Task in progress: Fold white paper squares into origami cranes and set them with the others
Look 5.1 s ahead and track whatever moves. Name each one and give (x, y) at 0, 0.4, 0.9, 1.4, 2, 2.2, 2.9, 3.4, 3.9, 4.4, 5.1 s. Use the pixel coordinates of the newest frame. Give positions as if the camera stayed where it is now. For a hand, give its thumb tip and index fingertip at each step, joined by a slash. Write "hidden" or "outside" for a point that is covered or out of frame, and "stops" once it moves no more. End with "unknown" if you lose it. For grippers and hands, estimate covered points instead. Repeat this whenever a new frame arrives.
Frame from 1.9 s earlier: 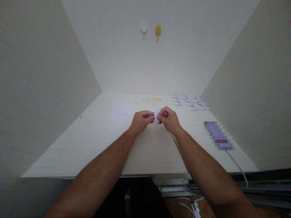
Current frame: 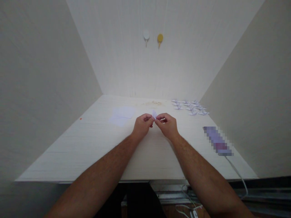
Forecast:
left hand: (155, 118)/(153, 119) (154, 118)/(153, 119) (154, 119)/(154, 119) (155, 118)/(154, 118) (155, 118)/(153, 119) (155, 118)/(153, 117) (155, 118)/(153, 117) (154, 125)/(154, 122) (151, 119)/(148, 116) (157, 122)/(152, 119) (155, 121)/(153, 120)

